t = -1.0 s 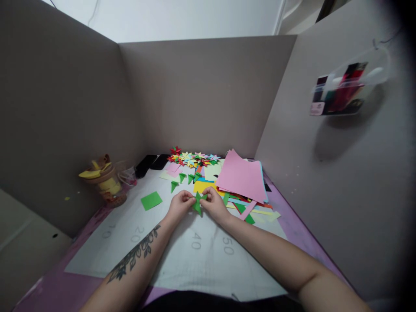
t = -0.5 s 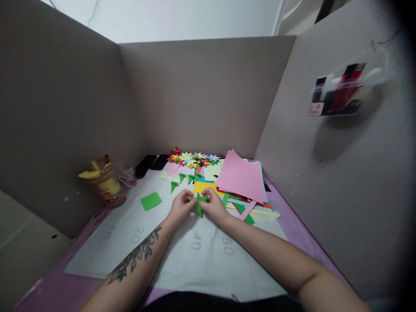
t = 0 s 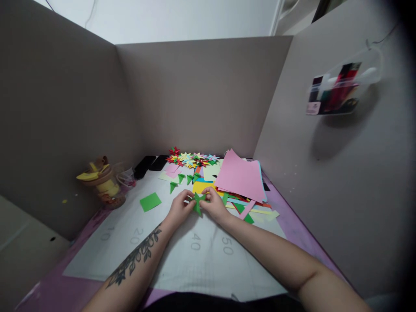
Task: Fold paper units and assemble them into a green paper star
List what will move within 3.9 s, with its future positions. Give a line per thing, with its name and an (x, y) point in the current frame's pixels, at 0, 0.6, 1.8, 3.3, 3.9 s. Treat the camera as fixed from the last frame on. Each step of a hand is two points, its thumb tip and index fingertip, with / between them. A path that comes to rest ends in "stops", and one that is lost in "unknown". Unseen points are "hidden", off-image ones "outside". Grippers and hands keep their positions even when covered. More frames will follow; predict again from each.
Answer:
left hand: (194, 202)/(194, 198) (192, 202)/(196, 200) (197, 203)/(196, 201) (197, 201)/(194, 196) (178, 184)/(171, 180)

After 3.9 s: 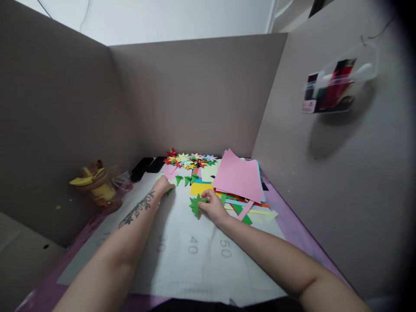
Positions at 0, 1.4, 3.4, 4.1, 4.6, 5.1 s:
folded green paper unit: (170, 190) (192, 200) hidden hidden hidden hidden
left hand: (175, 185)/(169, 181) (196, 199)/(191, 197) (193, 201)/(196, 201) (192, 199)/(193, 199) (195, 200)/(196, 199) (194, 196)/(194, 201)

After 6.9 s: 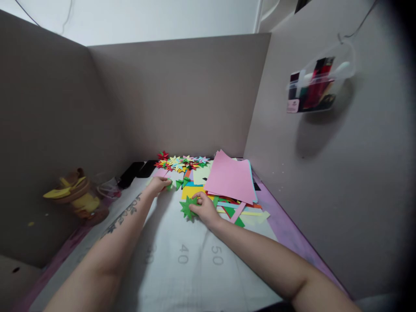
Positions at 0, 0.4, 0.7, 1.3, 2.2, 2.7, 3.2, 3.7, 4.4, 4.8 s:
folded green paper unit: (169, 185) (178, 211) (184, 213) (183, 212) hidden hidden hidden hidden hidden hidden
left hand: (175, 182)/(170, 184) (182, 201)/(178, 202) (185, 206)/(182, 207) (183, 206)/(180, 206) (183, 206)/(179, 206) (179, 204)/(176, 205) (180, 204)/(176, 205) stops

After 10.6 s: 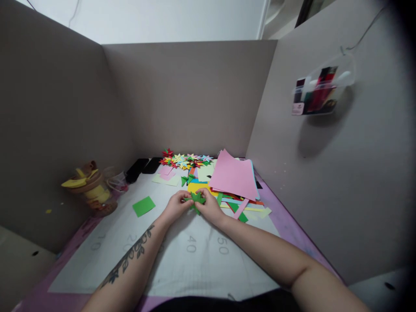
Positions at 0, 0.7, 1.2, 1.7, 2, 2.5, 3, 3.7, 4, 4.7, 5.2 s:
folded green paper unit: (183, 180) (183, 180) (183, 180) (183, 180) (183, 180) (186, 180) (187, 187) (191, 200) (190, 201) hidden hidden
left hand: (193, 201)/(193, 200) (192, 198)/(185, 197) (193, 199)/(188, 195) (192, 202)/(189, 194) (191, 198)/(188, 192) (186, 175)/(180, 174) unknown
right hand: (197, 202)/(197, 193) (196, 201)/(196, 194) (197, 200)/(198, 192) (195, 203)/(197, 195) (198, 201)/(199, 193) (201, 198)/(202, 190) stops

